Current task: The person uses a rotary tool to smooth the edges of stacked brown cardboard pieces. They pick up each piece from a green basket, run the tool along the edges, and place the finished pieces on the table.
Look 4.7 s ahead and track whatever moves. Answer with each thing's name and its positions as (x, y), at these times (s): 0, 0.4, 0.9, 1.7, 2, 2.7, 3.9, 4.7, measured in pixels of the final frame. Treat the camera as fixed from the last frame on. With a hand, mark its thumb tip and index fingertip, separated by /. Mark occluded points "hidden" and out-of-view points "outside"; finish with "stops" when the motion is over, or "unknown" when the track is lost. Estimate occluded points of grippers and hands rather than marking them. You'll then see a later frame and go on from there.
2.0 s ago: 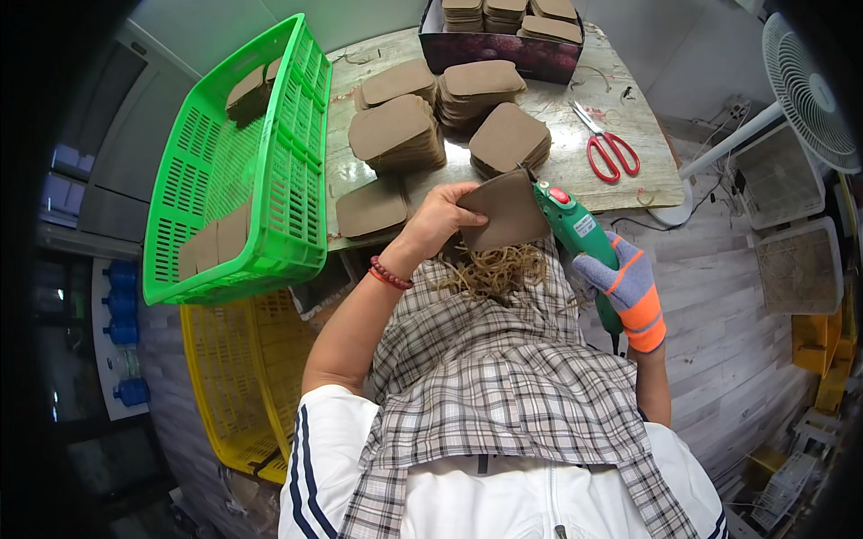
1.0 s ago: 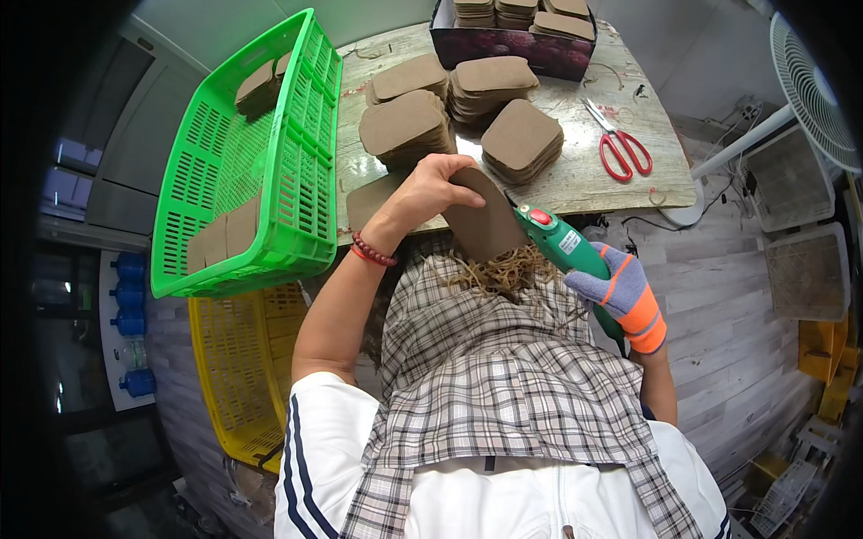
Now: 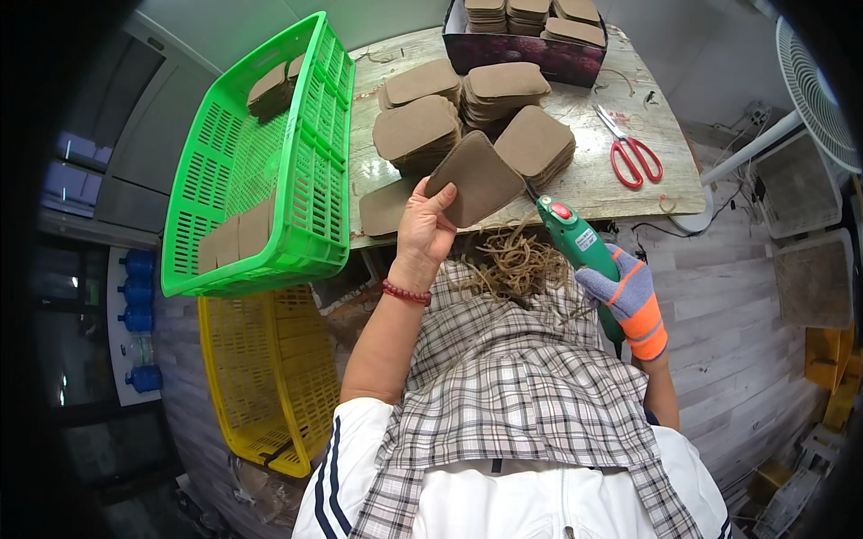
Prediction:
green electric cutter: (583, 244) (579, 244) (592, 235) (586, 234) (585, 226) (594, 230) (593, 245) (568, 258)
brown rounded cardboard piece: (476, 179) (485, 200) (387, 209) (375, 209) stops
brown rounded cardboard piece: (414, 125) (414, 125) (414, 125) (418, 123) (454, 123) (501, 135) (500, 189) (462, 218)
left hand: (450, 184)/(445, 172) (464, 196)/(458, 184) (370, 202)/(360, 187) (410, 139)/(392, 127) (447, 139)/(440, 122) (487, 148)/(495, 137) (485, 189)/(493, 179) (458, 204)/(449, 187)
right hand: (578, 275)/(583, 255) (575, 275)/(581, 255) (589, 263)/(592, 253) (581, 261)/(588, 248) (578, 258)/(585, 241) (585, 262)/(592, 248) (587, 280)/(594, 254) (573, 291)/(573, 274)

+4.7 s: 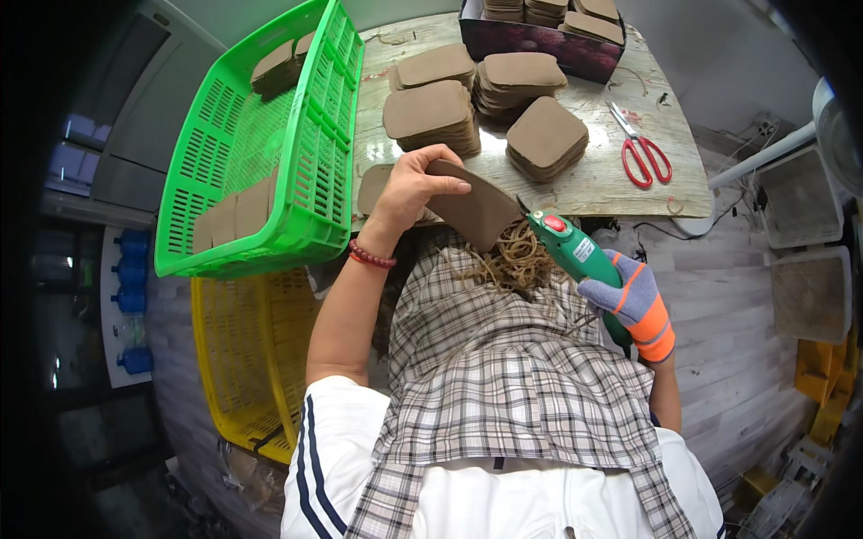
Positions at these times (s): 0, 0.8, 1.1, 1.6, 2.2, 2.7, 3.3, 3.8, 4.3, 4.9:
green electric cutter: (578, 253) (566, 258) (569, 250) (570, 251) (559, 258) (567, 249) (580, 247) (572, 237) (568, 240) (586, 233)
brown rounded cardboard piece: (473, 205) (491, 239) (505, 243) (492, 223) (489, 239) (406, 192) (391, 188) stops
left hand: (469, 191)/(461, 173) (494, 230)/(503, 190) (503, 231)/(523, 177) (484, 203)/(495, 155) (485, 219)/(507, 162) (383, 171)/(384, 156) (407, 123)/(405, 91) (383, 117)/(385, 84) (388, 114)/(380, 90) (419, 107)/(409, 94)
right hand: (581, 286)/(582, 270) (568, 291)/(570, 270) (569, 282)/(571, 263) (566, 287)/(575, 257) (557, 296)/(567, 262) (563, 285)/(571, 258) (570, 276)/(577, 254) (564, 272)/(577, 248) (561, 273)/(571, 253) (578, 263)/(587, 243)

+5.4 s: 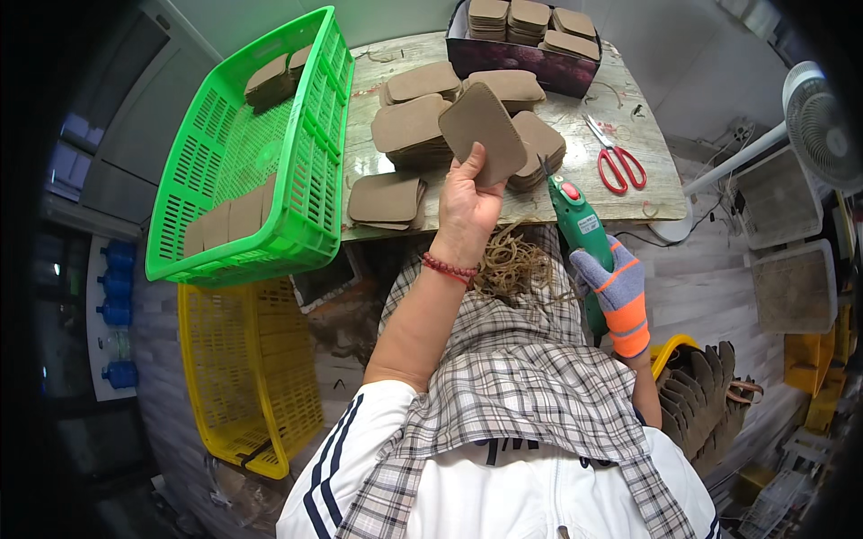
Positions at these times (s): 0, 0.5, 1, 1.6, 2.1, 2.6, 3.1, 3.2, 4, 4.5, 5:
green electric cutter: (584, 229) (579, 231) (576, 235) (589, 222) (576, 246) (569, 243) (553, 253) (549, 257) (539, 247) stops
brown rounded cardboard piece: (481, 133) (486, 142) (488, 150) (514, 188) (489, 191) (485, 223) (456, 217) (455, 218) (477, 243) (456, 220) (464, 235)
left hand: (475, 144)/(473, 132) (483, 157)/(476, 140) (487, 166)/(481, 149) (509, 199)/(508, 181) (475, 195)/(485, 176) (473, 221)/(480, 204) (448, 204)/(444, 191) (450, 206)/(448, 192) (476, 231)/(483, 187) (449, 199)/(451, 188) (471, 214)/(473, 205)
right hand: (573, 256)/(580, 245) (568, 261)/(577, 247) (564, 265)/(575, 246) (580, 252)/(587, 242) (572, 275)/(578, 255) (564, 273)/(569, 255) (553, 285)/(556, 266) (552, 287)/(555, 268) (538, 277)/(543, 256) stops

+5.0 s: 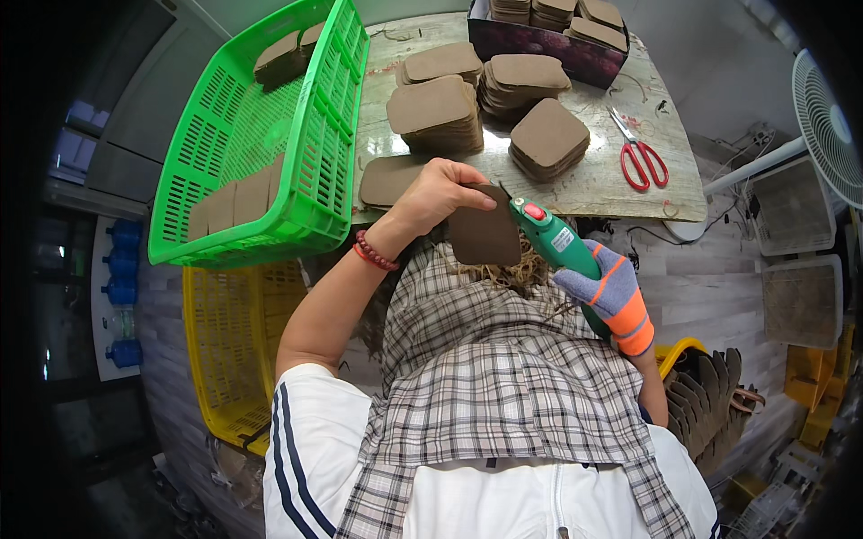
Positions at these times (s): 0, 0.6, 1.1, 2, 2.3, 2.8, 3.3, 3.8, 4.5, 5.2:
green electric cutter: (560, 244) (550, 249) (572, 234) (576, 226) (586, 218) (595, 219) (608, 221) (585, 240) (563, 250) (551, 254)
brown rounded cardboard piece: (483, 225) (470, 229) (401, 179) stops
brown rounded cardboard piece: (430, 104) (430, 104) (430, 104) (423, 102) (472, 116) (507, 135) (515, 167) (495, 205) (444, 211) (461, 253)
left hand: (490, 204)/(493, 194) (472, 203)/(474, 194) (378, 168)/(366, 150) (428, 114)/(415, 103) (478, 133)/(464, 113) (518, 158)/(506, 135) (509, 191)/(507, 165) (479, 217)/(492, 189) (440, 191)/(439, 171) (474, 237)/(478, 223)
right hand: (556, 278)/(563, 251) (547, 281)/(555, 255) (568, 264)/(575, 248) (569, 254)/(578, 239) (578, 248)/(583, 236) (588, 248)/(591, 237) (601, 252)/(604, 240) (580, 274)/(587, 247) (564, 282)/(565, 265) (551, 287)/(553, 265)

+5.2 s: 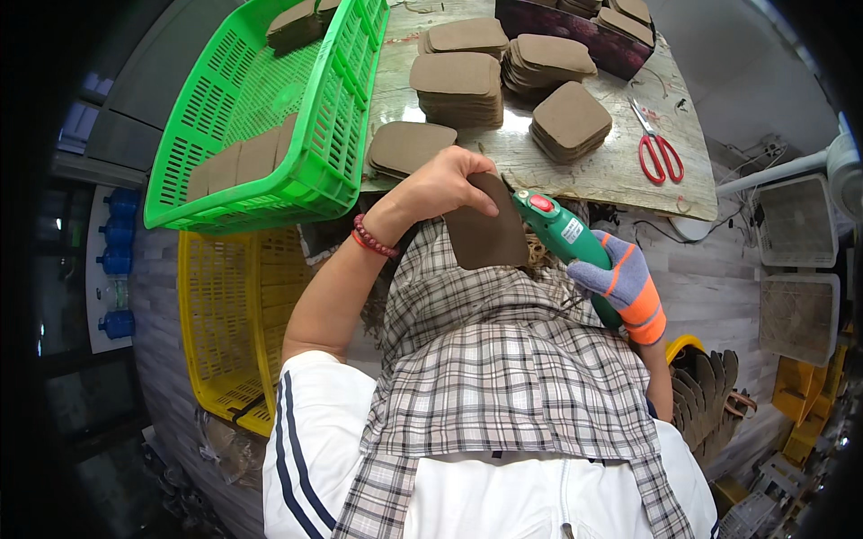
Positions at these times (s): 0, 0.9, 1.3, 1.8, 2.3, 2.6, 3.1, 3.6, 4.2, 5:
green electric cutter: (569, 236) (589, 223) (590, 219) (611, 203) (626, 203) (638, 200) (614, 220) (603, 217) (581, 231) (586, 219)
brown rounded cardboard piece: (485, 224) (420, 138) (420, 138) (420, 138) (420, 138) (420, 138) (420, 138) (420, 138) (420, 138) hidden
brown rounded cardboard piece: (454, 73) (454, 73) (468, 62) (538, 71) (575, 112) (579, 141) (539, 137) (523, 180) (493, 174) (412, 135)
left hand: (491, 212)/(496, 197) (431, 85)/(428, 51) (438, 83)/(425, 65) (519, 105)/(506, 85) (554, 137)/(545, 114) (553, 164)/(549, 137) (498, 157)/(510, 129) (494, 184)/(502, 156) (477, 163)/(478, 147) (388, 130)/(384, 110)
right hand: (568, 269)/(569, 248) (587, 252)/(589, 238) (588, 250)/(592, 234) (601, 233)/(606, 223) (615, 230)/(618, 221) (626, 229)/(627, 221) (608, 254)/(614, 231) (598, 251)/(600, 233) (581, 264)/(582, 247) (584, 252)/(587, 235)

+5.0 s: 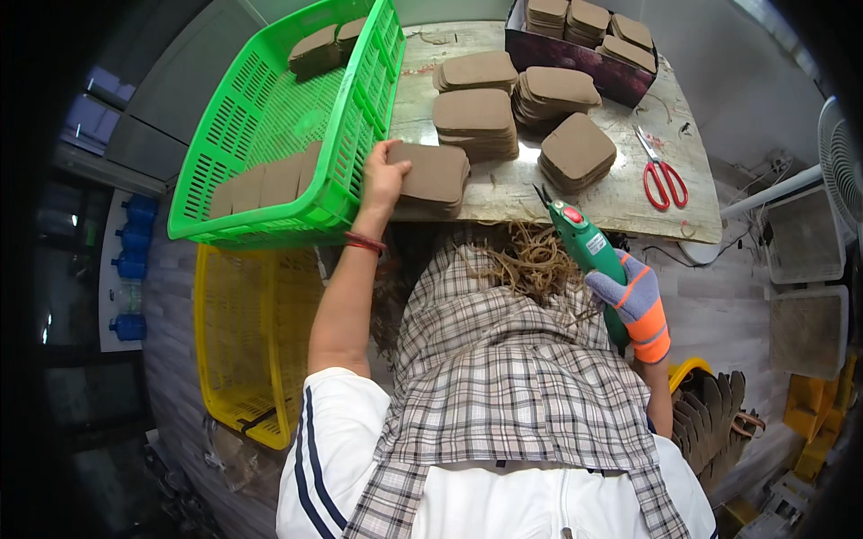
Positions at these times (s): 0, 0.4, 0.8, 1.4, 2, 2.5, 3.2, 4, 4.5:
green electric cutter: (591, 248) (593, 250) (595, 244) (613, 231) (633, 220) (619, 244) (606, 242) (584, 255) (573, 256)
brown rounded cardboard piece: (472, 110) (472, 110) (486, 108) (540, 122) (572, 171) (534, 165) (523, 208) (502, 204) (509, 249)
left hand: (407, 160)/(403, 141) (458, 124)/(448, 90) (456, 117)/(442, 101) (529, 146)/(518, 126) (560, 190)/(555, 169) (503, 178)/(509, 153) (501, 205)/(506, 183) (494, 195)/(496, 178) (512, 240)/(535, 204)
right hand: (588, 279)/(592, 263) (589, 278)/(594, 263) (592, 273)/(597, 257) (604, 259)/(607, 249) (622, 248)/(625, 243) (612, 275)/(617, 258) (603, 276)/(605, 261) (583, 288)/(586, 270) (574, 288)/(576, 270)

